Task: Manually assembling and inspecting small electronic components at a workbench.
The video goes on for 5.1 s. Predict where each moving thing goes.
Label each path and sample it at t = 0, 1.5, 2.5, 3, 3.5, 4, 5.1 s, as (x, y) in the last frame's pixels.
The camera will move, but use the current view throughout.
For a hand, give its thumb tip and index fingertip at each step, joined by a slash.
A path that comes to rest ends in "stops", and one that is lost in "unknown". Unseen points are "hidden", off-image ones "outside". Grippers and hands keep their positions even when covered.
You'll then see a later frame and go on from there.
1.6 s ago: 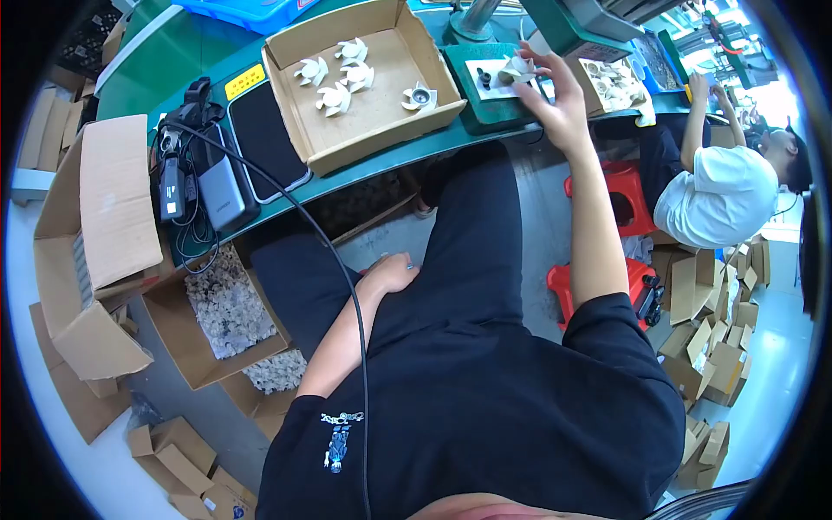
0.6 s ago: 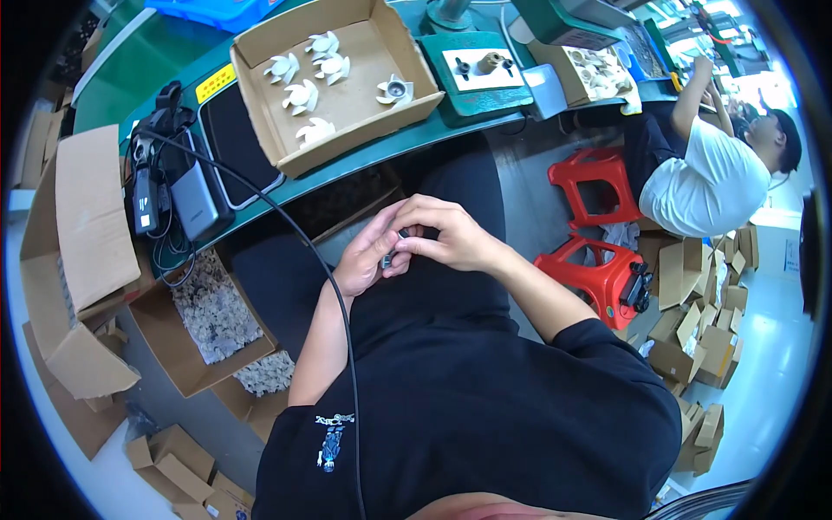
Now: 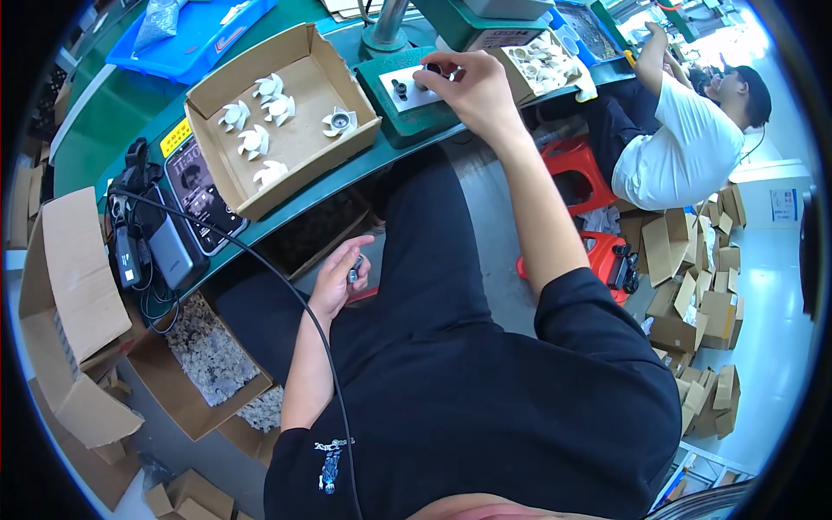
white plastic impeller: hidden hidden hidden hidden (431, 60) (433, 67) (451, 52)
left hand: (355, 247)/(373, 240) (379, 254)/(376, 256) (380, 255)/(375, 256) (374, 262)/(372, 263) (369, 265)/(366, 267) (374, 262)/(370, 266) (370, 256)/(374, 261)
right hand: (422, 74)/(431, 61) (511, 45)/(523, 37) (511, 38)/(515, 37) (517, 31)/(517, 29) (437, 75)/(443, 54) (436, 79)/(429, 65) (444, 71)/(458, 49)

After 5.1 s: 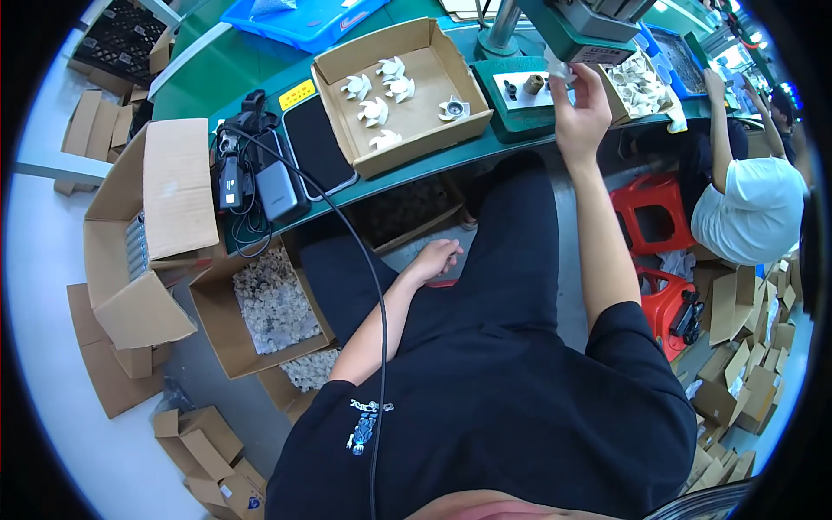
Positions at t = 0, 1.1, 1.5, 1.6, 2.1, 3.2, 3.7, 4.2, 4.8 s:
white plastic impeller: (558, 66) (448, 92) stops
white plastic impeller: hidden hidden hidden hidden hidden (544, 80) (544, 83) (544, 83) (504, 104)
small metal bushing: hidden (485, 190) (536, 83) (537, 77) (534, 76) hidden hidden hidden hidden
left hand: (456, 245)/(458, 251) (445, 231)/(466, 212) (444, 239)/(462, 233) (446, 237)/(463, 233) (447, 243)/(459, 243) (448, 239)/(455, 238) (450, 236)/(453, 232) (444, 231)/(447, 227) (443, 228)/(449, 227)
right hand: (551, 82)/(564, 65) (483, 198)/(481, 182) (529, 84)/(537, 74) (530, 80)/(538, 73) (614, 56)/(614, 41) (545, 89)/(541, 71) (555, 94)/(551, 79) (568, 63)/(562, 53) (506, 112)/(512, 87)

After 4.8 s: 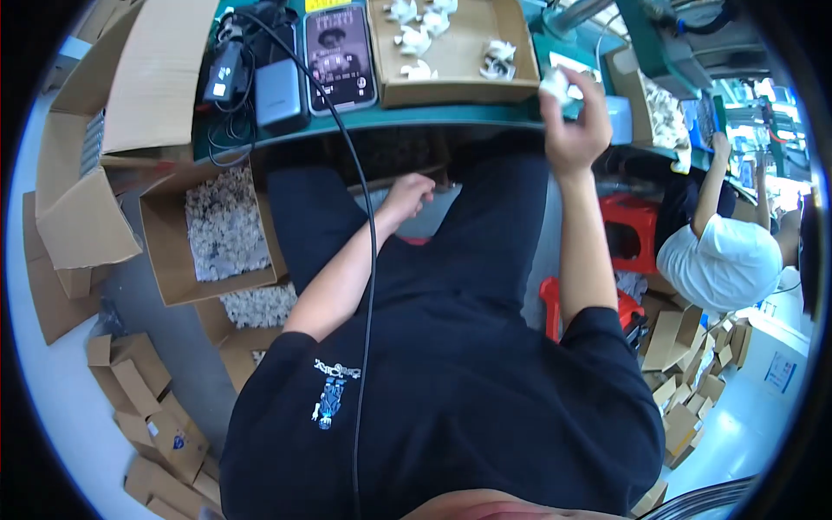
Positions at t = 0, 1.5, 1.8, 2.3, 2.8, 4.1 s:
left hand: (430, 186)/(435, 187) (421, 178)/(426, 184) (401, 167)/(405, 171) (245, 177)/(253, 184) (233, 158)/(252, 167) (221, 137)/(245, 144)
right hand: (553, 93)/(571, 74) (551, 263)/(552, 261) (536, 252)/(533, 251) (431, 257)/(432, 258) (414, 244)/(417, 245) (442, 235)/(444, 233)

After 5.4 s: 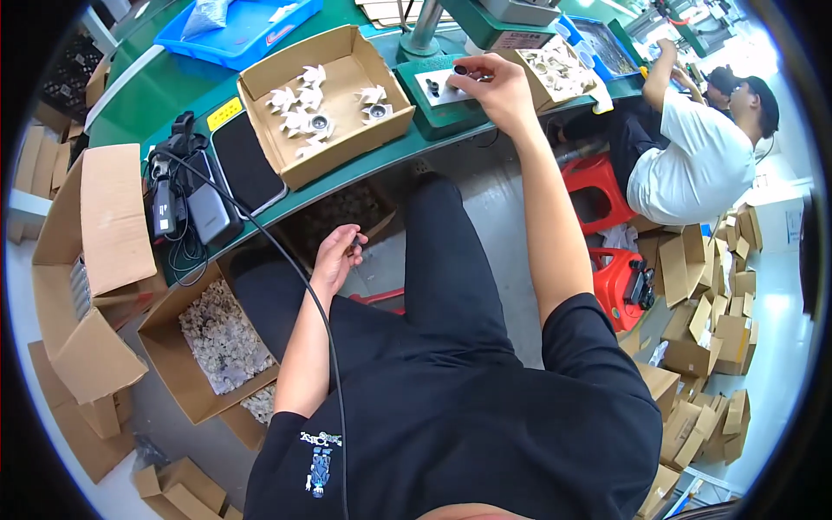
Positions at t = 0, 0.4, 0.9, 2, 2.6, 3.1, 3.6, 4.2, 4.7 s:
handful of small metal bushings: (354, 244) (349, 243) (348, 242) (359, 238) (358, 236) (357, 234) (357, 234) (365, 227) (370, 224)
right hand: (453, 76)/(457, 63) (456, 78)/(452, 65) (533, 58)/(530, 50) (534, 61)/(535, 55) (515, 55)/(514, 52) (530, 36)/(527, 30) (469, 54)/(458, 58) (471, 59)/(459, 61) (487, 49)/(470, 46)

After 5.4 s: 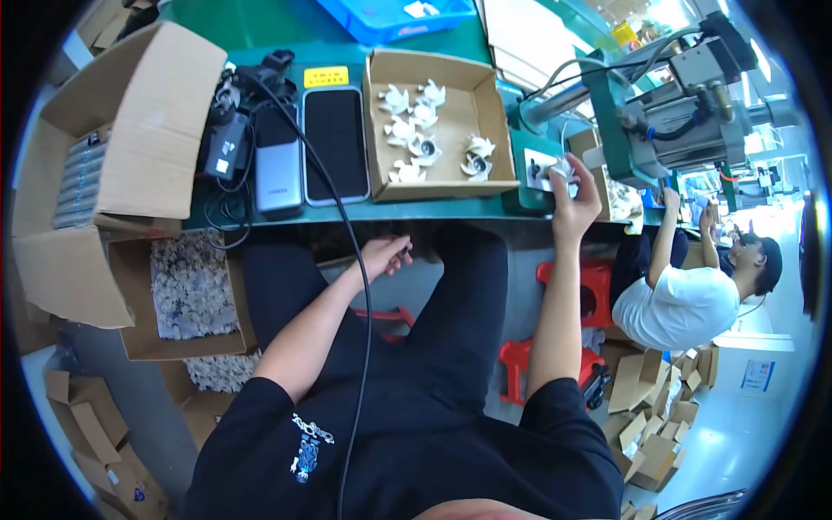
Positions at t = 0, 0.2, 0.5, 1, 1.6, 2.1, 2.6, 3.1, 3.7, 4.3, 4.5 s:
white plastic impeller: (560, 172) (540, 207) (468, 97) stops
small metal bushing: hidden hidden hidden (420, 284) (553, 190) (555, 166) (555, 166) (555, 166) hidden hidden hidden
left hand: (406, 240)/(408, 248) (395, 238)/(396, 243) (405, 256)/(403, 255) (412, 282)/(415, 293) (394, 268)/(400, 287) (394, 261)/(393, 279) (398, 259)/(397, 274) (401, 264)/(398, 278) (402, 264)/(398, 280) (413, 267)/(409, 282) (407, 270)/(404, 285)
right hand: (552, 176)/(567, 158) (536, 201)/(563, 188) (502, 187)/(521, 156) (413, 294)/(408, 275) (543, 198)/(553, 184) (560, 150)/(563, 143) (594, 169)/(595, 163) (610, 158)/(621, 156) (558, 171)/(564, 161) (554, 172)/(557, 160) (583, 170)/(576, 157)

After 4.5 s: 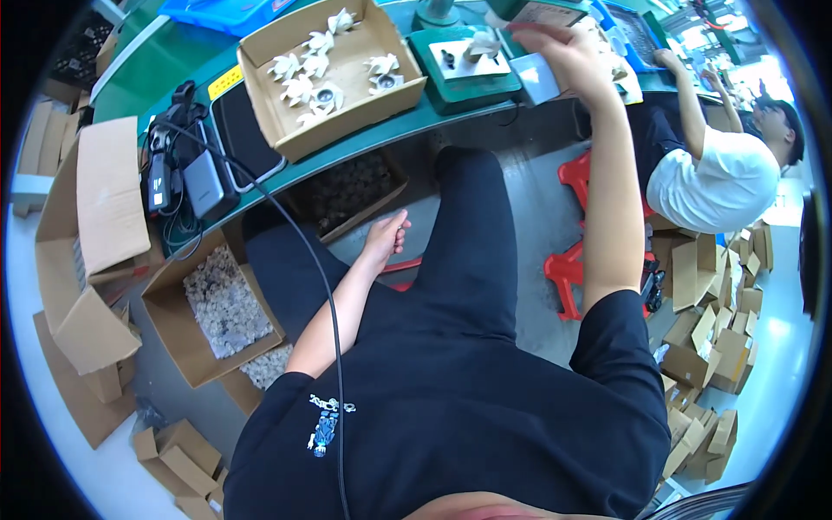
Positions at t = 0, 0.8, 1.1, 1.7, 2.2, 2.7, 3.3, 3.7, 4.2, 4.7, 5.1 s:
white plastic impeller: (485, 44) (496, 41) (443, 68) hidden hidden hidden hidden hidden hidden hidden hidden
small metal bushing: hidden hidden hidden (380, 280) (474, 116) (486, 45) (478, 42) (478, 42) hidden hidden hidden
left hand: (402, 212)/(405, 227) (399, 207)/(405, 220) (404, 212)/(418, 219) (369, 288)/(395, 285) (370, 247)/(427, 239) (396, 236)/(428, 231) (416, 227)/(478, 226) (285, 463)/(680, 346) (282, 401)/(617, 266) (264, 392)/(545, 330) (288, 266)/(279, 250)
right hand: (524, 39)/(514, 31) (473, 50)/(490, 28) (423, 64)/(441, 38) (392, 283)/(380, 270) (472, 128)/(478, 109) (476, 53)/(488, 43) (565, 16)/(568, 4) (570, 24)/(568, 11) (614, 14)/(591, 10) (492, 47)/(495, 30) (491, 50)/(485, 34)

